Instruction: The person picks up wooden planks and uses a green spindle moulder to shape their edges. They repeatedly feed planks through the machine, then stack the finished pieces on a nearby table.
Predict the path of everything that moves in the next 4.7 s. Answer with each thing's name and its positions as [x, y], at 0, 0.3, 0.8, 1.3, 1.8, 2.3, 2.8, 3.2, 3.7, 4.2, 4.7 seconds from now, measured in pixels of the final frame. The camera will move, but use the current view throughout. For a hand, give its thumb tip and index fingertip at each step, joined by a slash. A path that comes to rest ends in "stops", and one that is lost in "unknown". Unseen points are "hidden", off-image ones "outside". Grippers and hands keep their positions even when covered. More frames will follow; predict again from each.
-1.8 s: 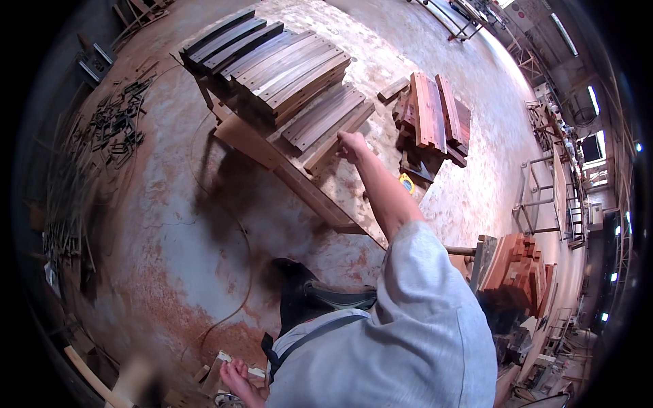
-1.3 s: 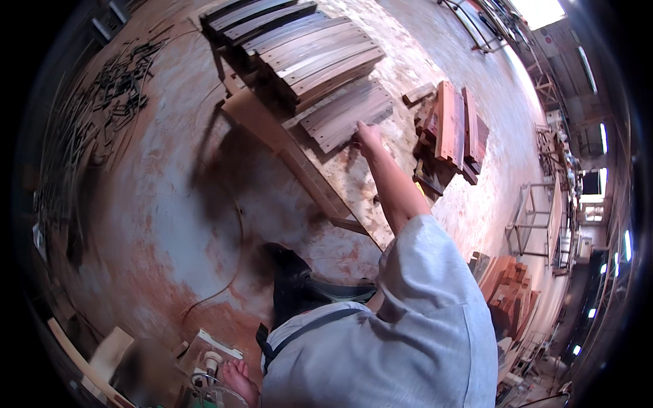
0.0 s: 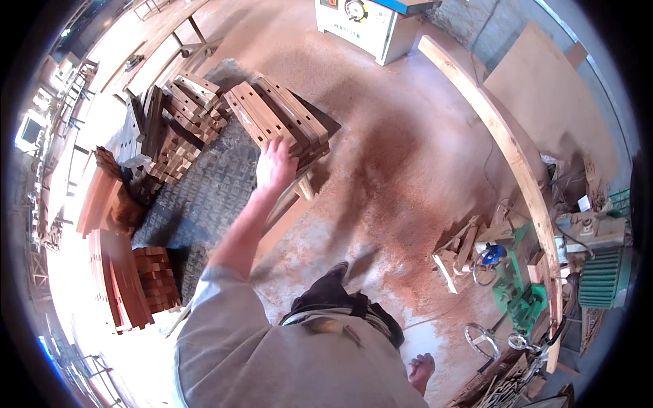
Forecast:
wooden plank: [265, 114] [271, 108] [280, 120] [309, 135] [476, 258] [517, 294] [528, 230] [523, 226] [523, 226] [526, 222] [523, 216]
metal air blow gun: hidden hidden hidden hidden [531, 344] [531, 344] [531, 344] [525, 344] [548, 348] [540, 343] [527, 344]
left hand: [291, 158]/[287, 143] [294, 145]/[294, 142] [324, 162]/[324, 147] [340, 173]/[342, 170] [447, 280]/[450, 265] [502, 244]/[502, 241] [520, 193]/[521, 192] [522, 197]/[523, 195] [527, 202]/[525, 198] [531, 185]/[529, 186] [525, 175]/[522, 178]
right hand: [423, 355]/[420, 355] [426, 347]/[422, 347] [421, 349]/[417, 349] [433, 333]/[428, 332] [462, 306]/[470, 300] [524, 326]/[535, 318] [526, 364]/[524, 362] [529, 348]/[529, 343] [552, 349]/[550, 343] [542, 344]/[542, 340] [528, 350]/[532, 344]

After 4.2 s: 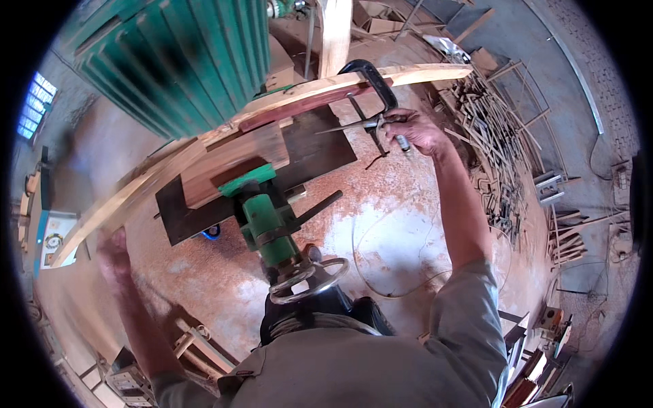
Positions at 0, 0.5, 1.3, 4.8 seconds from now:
wooden plank: [158, 184] [163, 171] [194, 157] [197, 155]
metal air blow gun: [386, 126] [380, 145] [375, 151] [375, 151]
left hand: [99, 226]/[106, 216] [106, 202]/[112, 201] [140, 183]/[144, 179] [143, 182]/[151, 183]
right hand: [385, 128]/[381, 121] [394, 145]/[385, 133] [404, 163]/[398, 153] unknown

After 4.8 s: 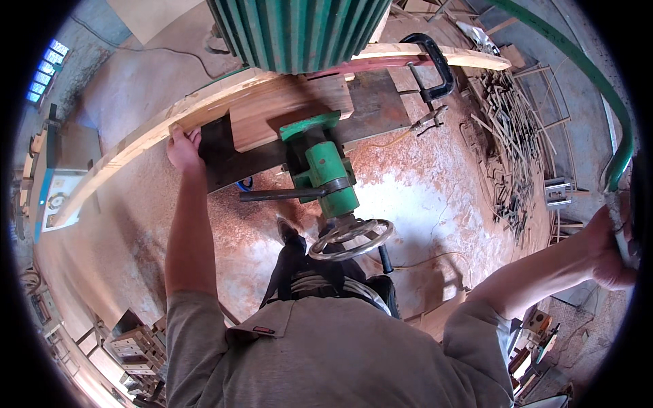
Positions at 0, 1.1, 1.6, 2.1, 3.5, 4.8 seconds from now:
wooden plank: [241, 100] [241, 98] [245, 95] [238, 98] [169, 169] [220, 107]
green feed lever with white grip: hidden [523, 148] [578, 123] hidden hidden hidden
left hand: [176, 125]/[183, 127] [176, 126]/[183, 127] [184, 120]/[192, 121] [189, 123]/[194, 123] [160, 191]/[140, 169] [155, 134]/[160, 133]

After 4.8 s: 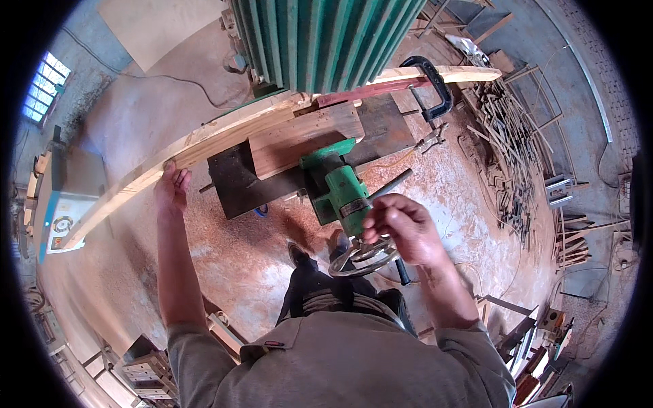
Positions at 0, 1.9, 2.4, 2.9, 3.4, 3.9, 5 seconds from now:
wooden plank: [233, 136] [252, 126] [251, 128] [256, 129] [246, 127] [243, 127] [238, 132]
green feed lever with white grip: hidden hidden hidden [593, 56] [576, 91] [551, 133] [490, 173]
left hand: [170, 162]/[174, 161] [193, 155]/[198, 154] [193, 155]/[198, 156] [192, 159]/[195, 158] [190, 158]/[194, 158] stops

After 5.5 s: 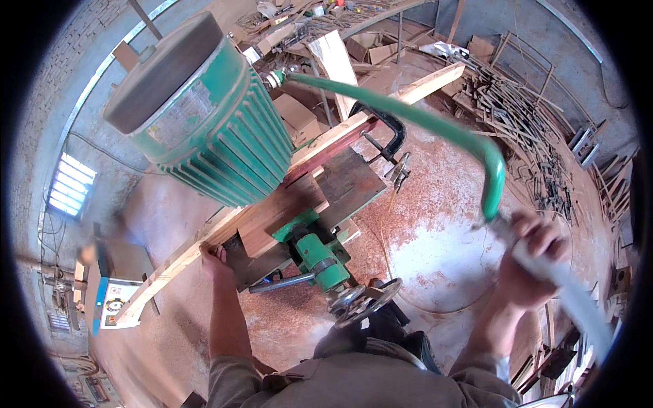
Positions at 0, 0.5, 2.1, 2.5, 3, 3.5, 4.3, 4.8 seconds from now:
wooden plank: [242, 217] [247, 212] [199, 260] [434, 315] [527, 372] outside stops
green feed lever with white grip: [482, 149] hidden [276, 44] hidden hidden hidden hidden hidden
left hand: [202, 244]/[209, 245] [208, 240]/[217, 240] [153, 291]/[153, 279] [348, 337]/[348, 304] [499, 341]/[503, 332] [460, 312]/[456, 303] [429, 328]/[422, 320] [399, 341]/[392, 332]

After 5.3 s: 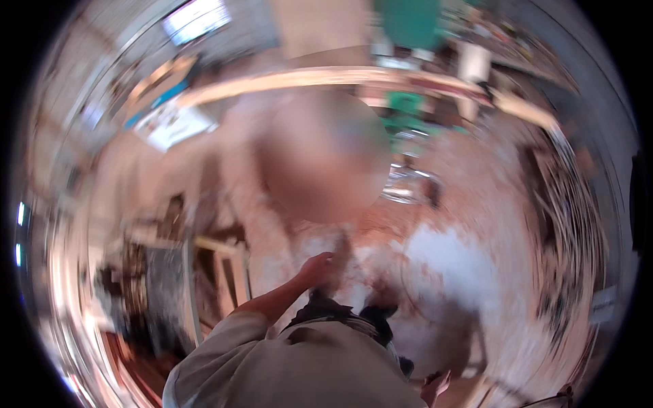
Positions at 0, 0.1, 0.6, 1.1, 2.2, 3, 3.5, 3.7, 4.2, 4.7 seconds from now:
wooden plank: hidden hidden [135, 242] [139, 242] [195, 214] [303, 118] [329, 87] [333, 95] [349, 95] [355, 92]
left hand: [334, 266]/[331, 257] [299, 268]/[296, 264] [175, 269]/[178, 271] [148, 242]/[151, 252] [242, 245]/[243, 236] [239, 120]/[246, 118] [278, 87]/[284, 85] [286, 92]/[291, 92] [308, 94]/[309, 95] [317, 93]/[316, 95]
right hand: [451, 369]/[444, 371] [457, 350]/[452, 353] [388, 258]/[389, 262] [405, 293]/[404, 299] [240, 254]/[245, 225] [428, 140]/[432, 136] [445, 175]/[447, 176] [440, 181]/[441, 183] [442, 170]/[444, 171] [449, 160]/[449, 162]

